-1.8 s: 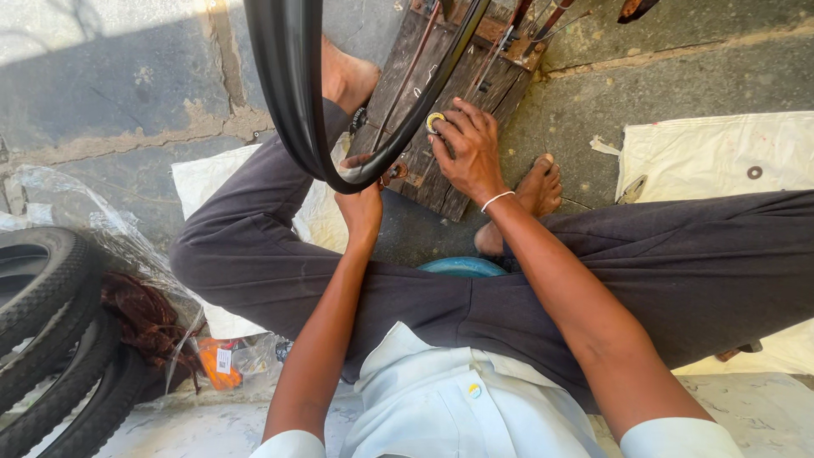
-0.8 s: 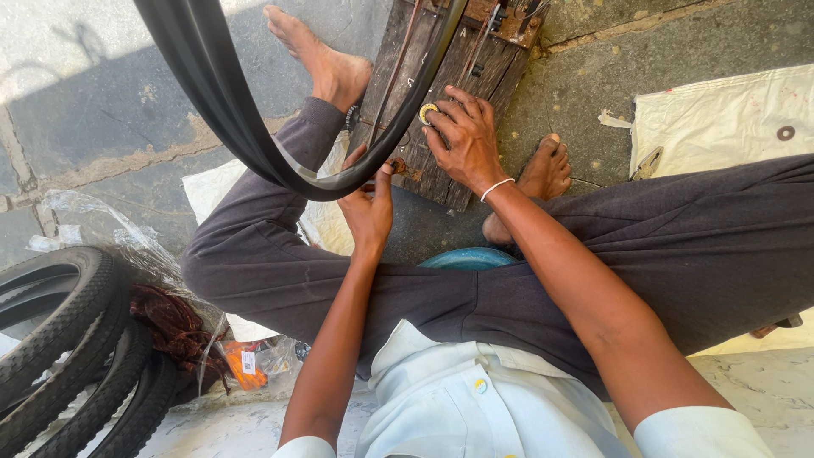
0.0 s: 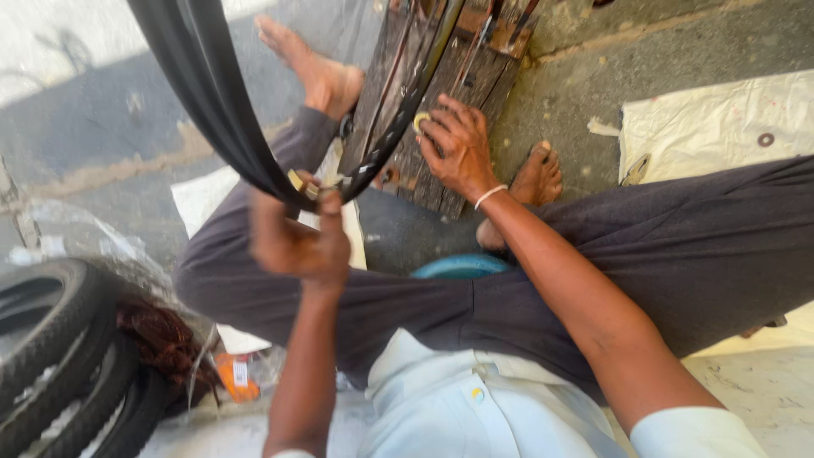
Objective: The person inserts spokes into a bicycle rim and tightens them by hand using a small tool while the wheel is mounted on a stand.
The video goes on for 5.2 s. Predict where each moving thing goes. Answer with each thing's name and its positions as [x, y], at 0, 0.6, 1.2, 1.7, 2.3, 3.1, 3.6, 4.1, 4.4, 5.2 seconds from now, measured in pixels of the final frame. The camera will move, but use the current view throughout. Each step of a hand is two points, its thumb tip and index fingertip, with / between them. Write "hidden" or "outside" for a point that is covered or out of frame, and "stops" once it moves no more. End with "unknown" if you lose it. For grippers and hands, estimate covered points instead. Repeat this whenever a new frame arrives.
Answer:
black spoked bicycle wheel: [305, 89] [317, 107] [332, 77] outside outside outside [372, 27] [331, 59] [307, 88] [283, 104]
small round metal spoke wrench: [422, 123] [424, 120] [422, 121] [360, 153] hidden hidden [500, 52] [426, 125] [418, 126] [418, 125]
left hand: [326, 182]/[303, 172] [309, 129]/[279, 117] [390, 157]/[375, 139] [355, 194]/[318, 165] [313, 93]/outside unknown
right hand: [423, 139]/[423, 126] [423, 135]/[424, 121] [415, 132]/[418, 117] [372, 180]/[366, 143] [307, 36]/outside outside [492, 58]/[500, 57] [420, 138]/[421, 121] [414, 139]/[416, 126] [413, 139]/[417, 128]

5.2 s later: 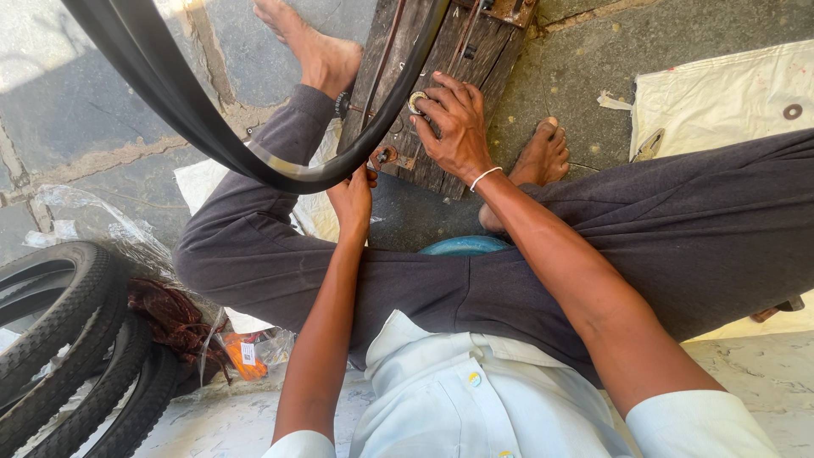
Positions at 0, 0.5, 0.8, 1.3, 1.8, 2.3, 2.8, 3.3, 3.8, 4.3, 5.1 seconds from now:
black spoked bicycle wheel: [280, 83] [273, 86] [268, 80] [270, 83] [283, 81] [283, 85] [277, 79] [287, 84] [283, 82] [281, 74] outside
left hand: [361, 153]/[367, 159] [363, 152]/[372, 156] [382, 161]/[349, 136] [368, 159]/[350, 139] [144, 56]/[95, 45] [346, 159]/[314, 148] [368, 159]/[350, 139] [287, 165]/[236, 142] [375, 153]/[356, 132] [347, 176]/[320, 153] [280, 57]/outside
right hand: [413, 118]/[418, 106] [414, 118]/[418, 106] [416, 119]/[418, 106] [416, 118]/[419, 107] [416, 116]/[420, 103] [417, 117]/[421, 104] [417, 116]/[422, 105] [417, 116]/[421, 103] [417, 117]/[421, 104] [416, 115]/[420, 102] [247, 11]/outside

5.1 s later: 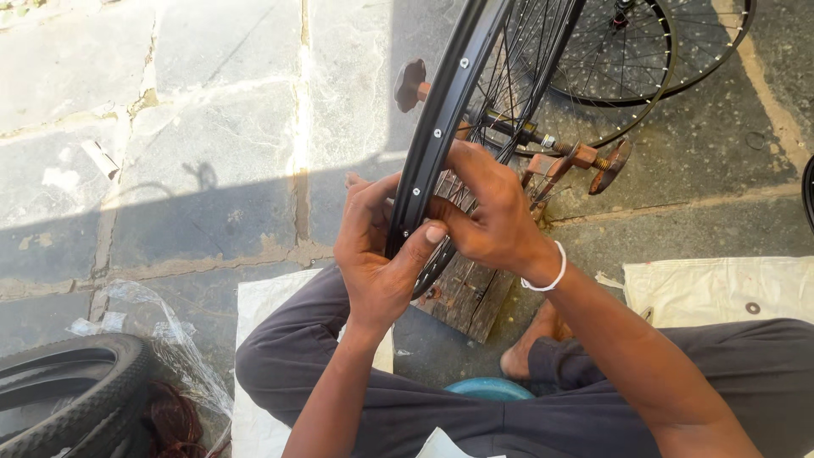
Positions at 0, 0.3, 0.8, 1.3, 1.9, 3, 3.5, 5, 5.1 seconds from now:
black spoked bicycle wheel: [483, 121] [487, 121] [487, 126] [454, 181] [403, 209] [388, 221] [394, 219] [408, 229] [398, 223]
left hand: [441, 225]/[406, 172] [437, 219]/[404, 164] [439, 214]/[424, 168] [384, 258]/[384, 225] [385, 290]/[392, 291] [414, 285]/[417, 293] [429, 287]/[418, 273] [418, 287]/[398, 275] [430, 299]/[414, 275]
right hand: [422, 202]/[418, 159] [416, 186]/[433, 155] [432, 197]/[441, 166] [552, 160]/[553, 160] [466, 240]/[478, 263] [462, 237]/[473, 255] [463, 239]/[479, 258] stops

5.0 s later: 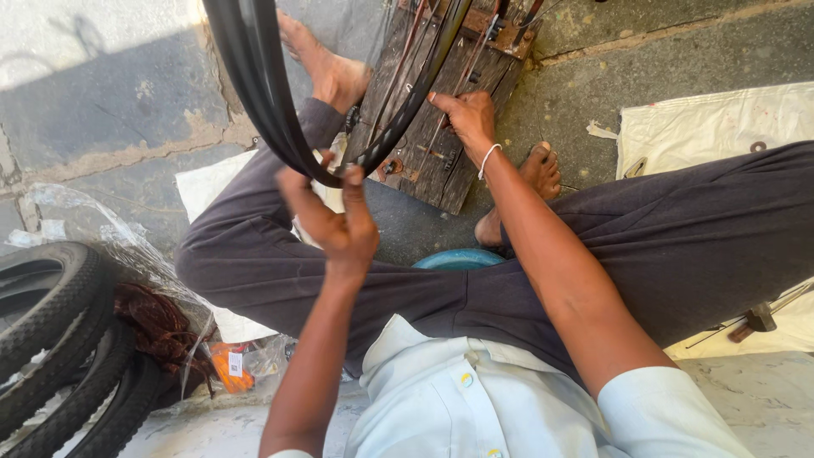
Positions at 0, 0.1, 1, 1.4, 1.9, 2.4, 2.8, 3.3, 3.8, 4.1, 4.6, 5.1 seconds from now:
black spoked bicycle wheel: [331, 83] [330, 76] [322, 80] [329, 75] [331, 70] [320, 86] [317, 92] [316, 79] [318, 79] [317, 81] [336, 53] outside
left hand: [355, 164]/[328, 151] [384, 174]/[361, 146] [392, 170]/[369, 149] [378, 164]/[360, 147] [227, 149]/[148, 81] [326, 152]/[280, 128] [386, 173]/[362, 153] [331, 165]/[312, 161] [307, 100]/[256, 68] [376, 167]/[358, 152] [349, 175]/[325, 160] [334, 132]/[276, 64]
right hand: [427, 91]/[450, 115] [426, 92]/[452, 116] [429, 95]/[451, 119] [427, 94]/[452, 117] [427, 92]/[450, 117] [430, 97]/[453, 120] [432, 99]/[457, 121] [430, 96]/[454, 120] [426, 93]/[449, 116] [428, 94]/[452, 118] [425, 89]/[456, 122] [343, 101]/[348, 47]

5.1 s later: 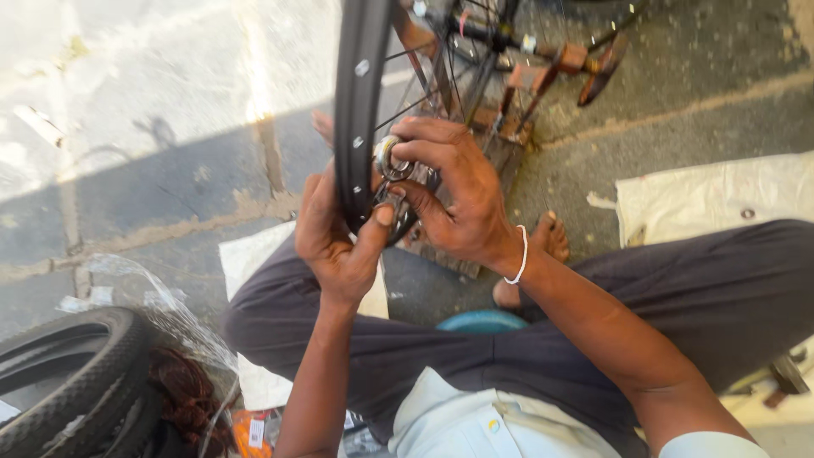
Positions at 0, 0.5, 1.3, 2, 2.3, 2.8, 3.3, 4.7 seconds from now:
black spoked bicycle wheel: [420, 83] [436, 26] [416, 36] [408, 145] [430, 146] [500, 99] [512, 90] [414, 127]
small round metal spoke wrench: [394, 156] hidden hidden [608, 202] [591, 203] [573, 210] [496, 236] [413, 257]
left hand: [385, 208]/[347, 161] [384, 163]/[342, 104] [404, 78]/outside [412, 165]/[407, 166] [417, 155]/[410, 157] [436, 164]/[419, 163] [436, 163]/[421, 164] [426, 160]/[418, 159]
right hand: [396, 186]/[404, 150] [380, 138]/[369, 89] [403, 63]/[393, 42] [619, 196]/[614, 199] [603, 204]/[597, 207] [584, 208]/[578, 211] [494, 247]/[493, 241] [379, 253]/[414, 260]

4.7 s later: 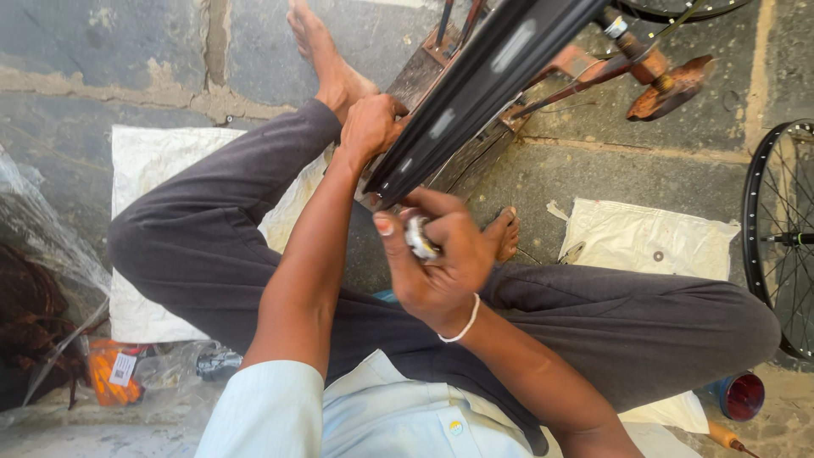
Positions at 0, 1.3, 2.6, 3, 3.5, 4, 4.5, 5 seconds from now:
black spoked bicycle wheel: [477, 83] [450, 89] [450, 88] [442, 93] [427, 93] [435, 91] [434, 93] [438, 86]
small round metal spoke wrench: [421, 238] [401, 207] [396, 230] [390, 233] [413, 198] [395, 213] [393, 208] [408, 222]
left hand: [419, 116]/[407, 111] [410, 108]/[393, 119] [399, 114]/[389, 115] [396, 117]/[387, 113] [390, 117]/[384, 110] [392, 121]/[388, 109] [387, 121]/[386, 104] [383, 124]/[384, 102]
right hand: [380, 222]/[420, 242] [384, 203]/[405, 205] [368, 220]/[399, 235] [369, 215]/[396, 230] [411, 201]/[420, 187] [382, 210]/[401, 208] [375, 202]/[394, 203] [387, 222]/[403, 217]

